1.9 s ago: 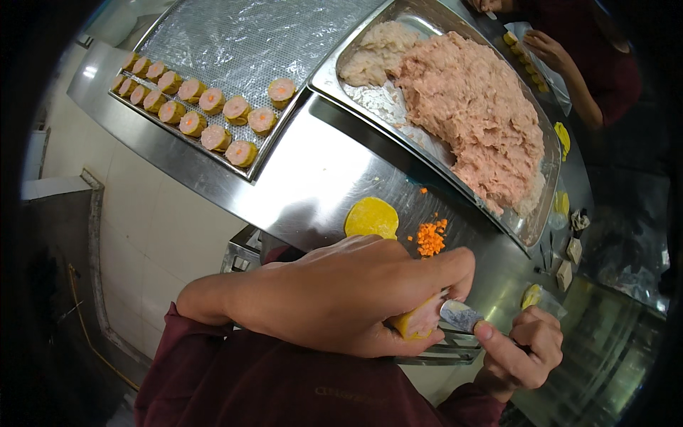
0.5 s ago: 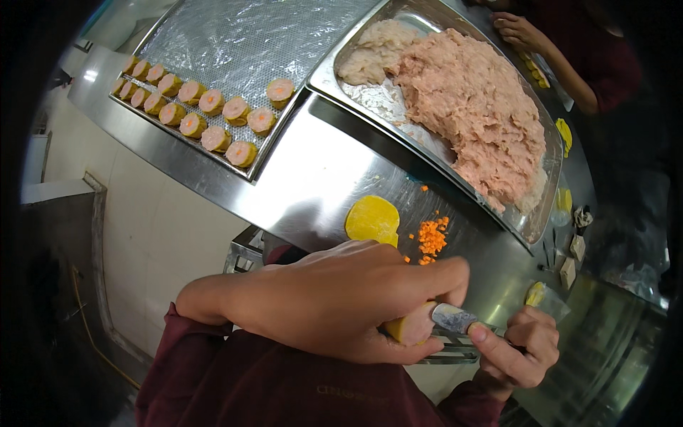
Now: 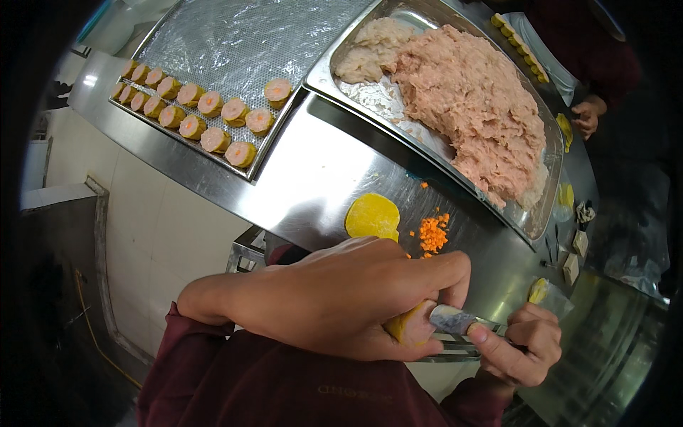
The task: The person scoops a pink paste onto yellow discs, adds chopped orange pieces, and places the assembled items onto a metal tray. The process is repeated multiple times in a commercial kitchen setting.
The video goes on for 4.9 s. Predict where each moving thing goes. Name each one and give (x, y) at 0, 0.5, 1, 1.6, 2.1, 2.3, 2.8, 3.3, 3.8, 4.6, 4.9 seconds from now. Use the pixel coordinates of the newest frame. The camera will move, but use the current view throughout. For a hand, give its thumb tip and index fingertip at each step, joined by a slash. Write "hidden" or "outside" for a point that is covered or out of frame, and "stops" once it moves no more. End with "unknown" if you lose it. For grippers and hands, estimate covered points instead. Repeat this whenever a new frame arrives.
small metal spatula: (461, 322) (452, 322) (428, 138) (377, 75) (389, 85) (391, 208) (431, 287) (437, 294) (441, 298) (438, 305) (435, 319)
yellow dumpling with pink filling: (412, 325) (405, 325) (316, 274) (297, 267) (310, 253) (317, 240) (385, 279) (388, 291) (385, 297) (389, 313) (395, 320)
left hand: (431, 348)/(420, 320) (430, 347)/(422, 316) (369, 301)/(327, 279) (343, 297)/(306, 270) (347, 289)/(329, 258) (361, 277)/(341, 242) (405, 314)/(388, 279) (407, 321)/(388, 290) (405, 329)/(392, 296) (417, 341)/(399, 302) (424, 343)/(412, 312)
right hand: (454, 337)/(466, 338) (446, 333)/(458, 332) (451, 183)/(443, 150) (392, 77)/(389, 77) (422, 89)/(405, 101) (441, 228)/(418, 204) (456, 316)/(441, 295) (462, 326)/(448, 306) (447, 319)/(446, 311) (435, 326)/(442, 321) (433, 332)/(438, 329)

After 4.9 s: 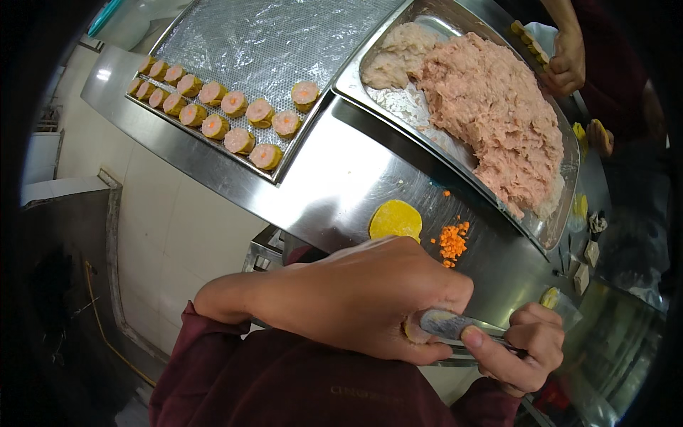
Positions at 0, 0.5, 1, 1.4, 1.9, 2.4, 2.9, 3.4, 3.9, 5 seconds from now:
small metal spatula: (455, 327) (457, 324) (475, 247) (468, 246) (463, 312) (458, 314) (466, 311) (468, 315) (471, 318) (462, 308)
yellow dumpling with pink filling: (419, 328) (429, 333) (377, 298) (371, 292) (435, 301) (436, 304) (448, 311) (445, 318) (439, 317) (399, 264)
left hand: (444, 349)/(437, 320) (447, 356)/(439, 327) (406, 319)/(413, 289) (402, 315)/(423, 286) (451, 332)/(444, 299) (444, 329)/(453, 300) (462, 340)/(453, 310) (467, 340)/(452, 311) (451, 335)/(454, 311) (419, 286)/(417, 266)
right hand: (451, 339)/(459, 337) (458, 334)/(465, 339) (485, 280)/(486, 255) (482, 274)/(480, 255) (480, 333)/(479, 319) (476, 351)/(475, 324) (472, 334)/(474, 320) (467, 333)/(474, 327) (467, 338)/(478, 326) (471, 323)/(471, 320)

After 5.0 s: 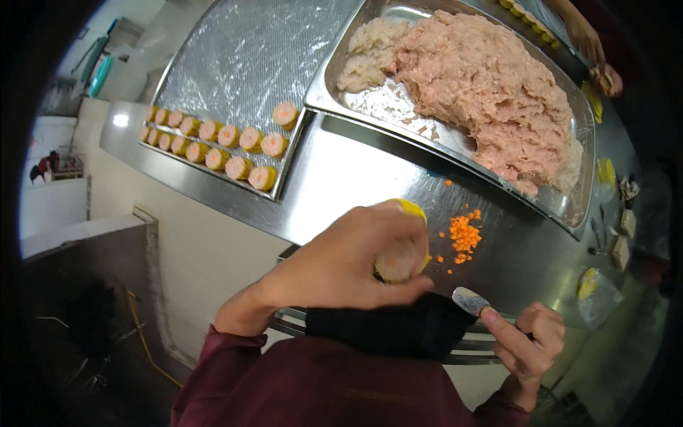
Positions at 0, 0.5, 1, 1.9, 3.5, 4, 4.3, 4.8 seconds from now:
small metal spatula: (474, 304) (451, 292) (467, 279) (482, 261) hidden hidden hidden hidden
yellow dumpling with pink filling: (395, 263) (356, 188) (247, 99) (259, 112) stops
left hand: (418, 284)/(410, 263) (366, 207)/(370, 172) (256, 114)/(261, 90) (279, 104)/(274, 57) unknown
right hand: (488, 319)/(480, 317) (473, 319)/(468, 300) (487, 301)/(481, 291) (503, 295)/(498, 275) unknown

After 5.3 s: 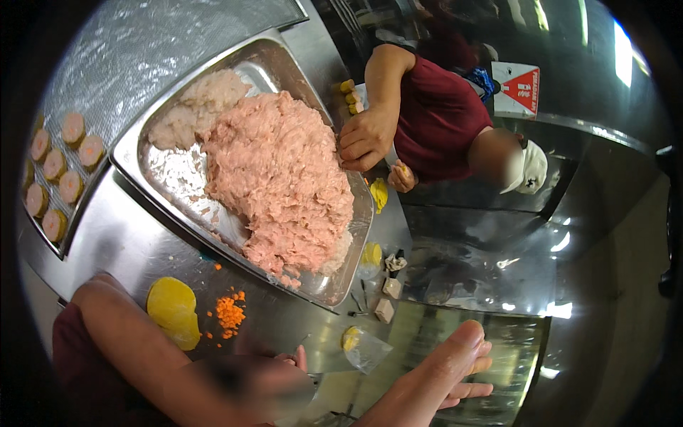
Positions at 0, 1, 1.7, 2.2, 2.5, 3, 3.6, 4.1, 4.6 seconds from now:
small metal spatula: hidden (243, 305) (238, 308) (179, 300) (192, 300) (170, 304) (183, 301) (175, 301) (219, 309)
yellow disc wrapper: hidden hidden hidden hidden hidden (158, 315) (168, 327) (166, 315) (98, 248)
stack of yellow disc wrappers: (171, 303) (171, 303) (183, 293) (180, 325) (130, 294) (171, 322) stops
left hand: (479, 311)/(488, 345) (210, 320)/(256, 300) (173, 314)/(177, 296) (154, 309)/(156, 296) (120, 261)/(120, 245) (153, 310)/(150, 299) (158, 320)/(162, 309) (153, 310)/(153, 304) (78, 241)/(78, 226)
right hand: (289, 368)/(300, 361) (251, 331)/(257, 321) (251, 333)/(253, 317) (180, 328)/(187, 322) (193, 326)/(199, 324) (180, 327)/(179, 321) (178, 333)/(183, 324) (180, 326)/(180, 322) (235, 318)/(236, 303)

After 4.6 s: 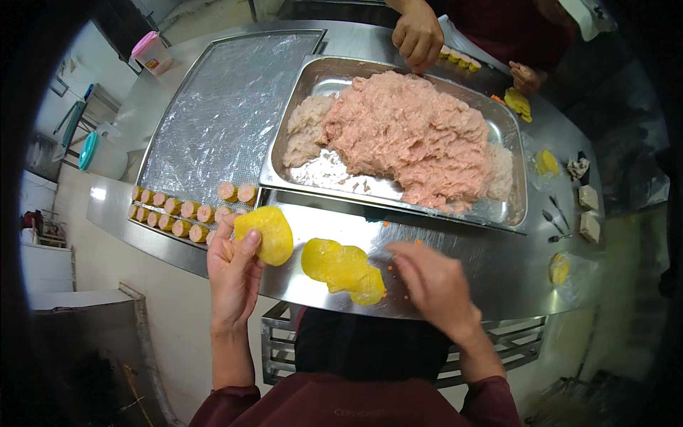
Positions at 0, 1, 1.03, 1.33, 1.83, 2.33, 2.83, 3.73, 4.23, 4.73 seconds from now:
small metal spatula: (384, 254) (437, 159) (440, 158) (433, 163) (430, 184) (386, 243) (399, 314) (423, 332) (420, 319) (422, 322)
yellow disc wrapper: (265, 235) (287, 248) (286, 248) (294, 248) (307, 238) (346, 242) (370, 316) (381, 335) (383, 324) (381, 331)
left hand: (246, 233)/(247, 228) (274, 239)/(289, 225) (274, 239)/(289, 225) (281, 238)/(297, 224) (297, 228)/(322, 208) (332, 224)/(364, 203) (368, 317)/(376, 280) (404, 360)/(378, 331) (407, 334)/(382, 318) (404, 339)/(381, 323)
right hand: (401, 259)/(399, 244) (450, 158)/(445, 155) (450, 159)/(444, 156) (443, 164)/(437, 163) (436, 186)/(427, 185) (431, 274)/(394, 247) (448, 324)/(405, 308) (441, 341)/(400, 332) (446, 328)/(427, 329) (444, 328)/(425, 331)

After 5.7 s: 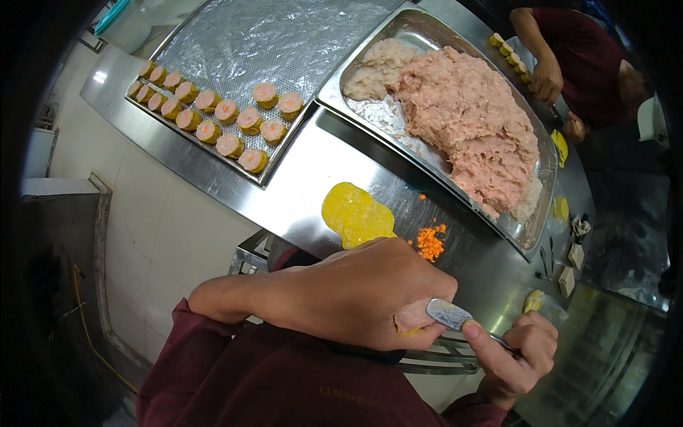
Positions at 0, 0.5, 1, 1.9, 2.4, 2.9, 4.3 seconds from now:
small metal spatula: (455, 317) (462, 321) (460, 320) (455, 322) (457, 321) (454, 296) (403, 125)
yellow disc wrapper: (414, 317) (416, 318) (414, 320) (412, 323) (414, 323) (395, 296) (313, 261)
left hand: (430, 338)/(424, 309) (433, 343)/(420, 315) (430, 341)/(418, 317) (429, 344)/(415, 322) (432, 346)/(412, 313) (421, 321)/(394, 297) (358, 302)/(339, 269)
right hand: (460, 331)/(463, 333) (460, 331)/(469, 335) (459, 331)/(466, 334) (460, 338)/(463, 336) (454, 332)/(461, 335) (466, 316)/(460, 307) (440, 145)/(423, 137)

